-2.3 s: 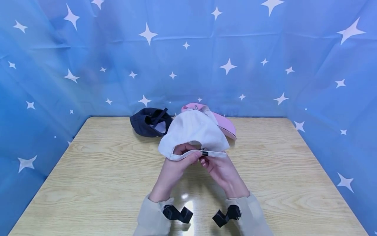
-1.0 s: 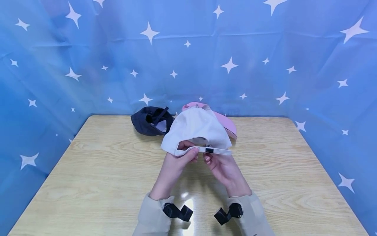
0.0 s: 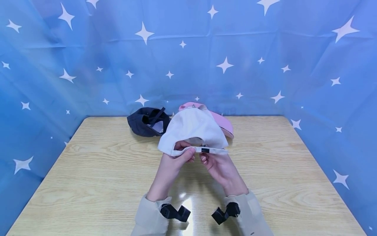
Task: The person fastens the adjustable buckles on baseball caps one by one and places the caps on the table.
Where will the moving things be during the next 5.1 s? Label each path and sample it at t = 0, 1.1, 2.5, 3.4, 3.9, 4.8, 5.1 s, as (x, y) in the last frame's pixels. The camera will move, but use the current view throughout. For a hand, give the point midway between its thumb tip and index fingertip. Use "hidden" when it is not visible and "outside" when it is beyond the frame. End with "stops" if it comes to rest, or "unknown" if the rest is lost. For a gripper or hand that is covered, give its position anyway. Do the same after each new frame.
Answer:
white baseball cap: (193, 130) (192, 130) (191, 131) (190, 130) (190, 130) (193, 132) (193, 138)
left hand: (198, 149) (198, 149) (201, 151) (200, 150) (200, 150) (168, 132) (167, 133)
right hand: (211, 148) (210, 148) (204, 152) (205, 148) (206, 148) (230, 132) (228, 137)

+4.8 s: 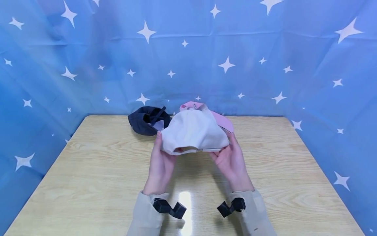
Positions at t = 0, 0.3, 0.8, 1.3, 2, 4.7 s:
white baseball cap: (194, 131) (194, 138) (197, 146) (198, 155) (207, 156) (263, 154)
left hand: (169, 131) (168, 132) (175, 139) (179, 144) (181, 152) (245, 159)
right hand: (231, 132) (229, 137) (226, 142) (227, 144) (240, 140) unknown

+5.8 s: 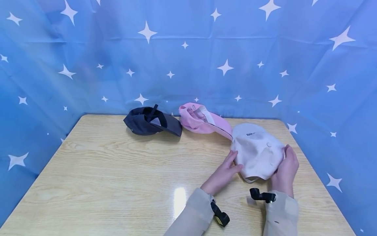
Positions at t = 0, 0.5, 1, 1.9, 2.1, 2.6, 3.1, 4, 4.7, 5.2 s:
pink baseball cap: (204, 120) (204, 120) (204, 120) (203, 120) (204, 120) (203, 123) (200, 121) (181, 120) (177, 120) (176, 129)
left hand: (244, 157) (235, 154) (211, 148) (184, 139) (185, 139) (191, 142) (194, 146) (195, 143) (190, 144) (192, 149)
right hand: (293, 145) (292, 130) (255, 119) (220, 129) (222, 132) (219, 140) (217, 138) (207, 137) (193, 146) (195, 143)

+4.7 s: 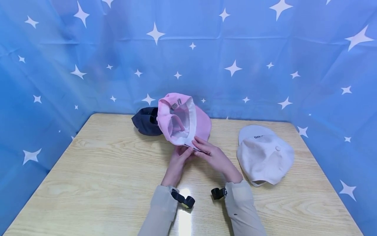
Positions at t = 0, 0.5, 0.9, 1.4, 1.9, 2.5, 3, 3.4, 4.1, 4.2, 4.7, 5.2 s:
pink baseball cap: (183, 121) (182, 130) (187, 134) (197, 140) (202, 147) (204, 138) (203, 139) (202, 136) (204, 135) (204, 133) (207, 134) (202, 135)
left hand: (196, 145) (197, 150) (195, 147) (193, 145) (196, 146) (190, 148) (188, 141) (185, 138) (183, 138) (184, 137) (214, 157) (209, 150)
right hand: (199, 148) (201, 144) (219, 131) (233, 132) (227, 134) (231, 132) (230, 133) (229, 130) (236, 129) (237, 128) (230, 130) (220, 134)

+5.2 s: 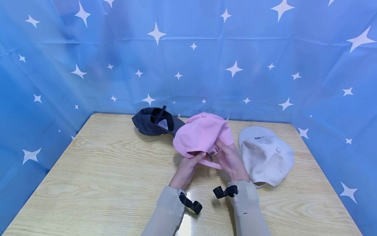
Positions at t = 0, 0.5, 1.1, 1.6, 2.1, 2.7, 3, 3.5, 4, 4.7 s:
pink baseball cap: (203, 136) (200, 136) (199, 136) (199, 134) (197, 130) (198, 132) (196, 132) (195, 133) (196, 132) (193, 133)
left hand: (210, 151) (209, 150) (205, 150) (200, 146) (193, 140) (210, 153) (199, 151) (203, 153) (198, 150) (198, 150)
right hand: (221, 135) (212, 141) (205, 151) (208, 145) (209, 141) (210, 148) (210, 147) (208, 147) (209, 147) (204, 150)

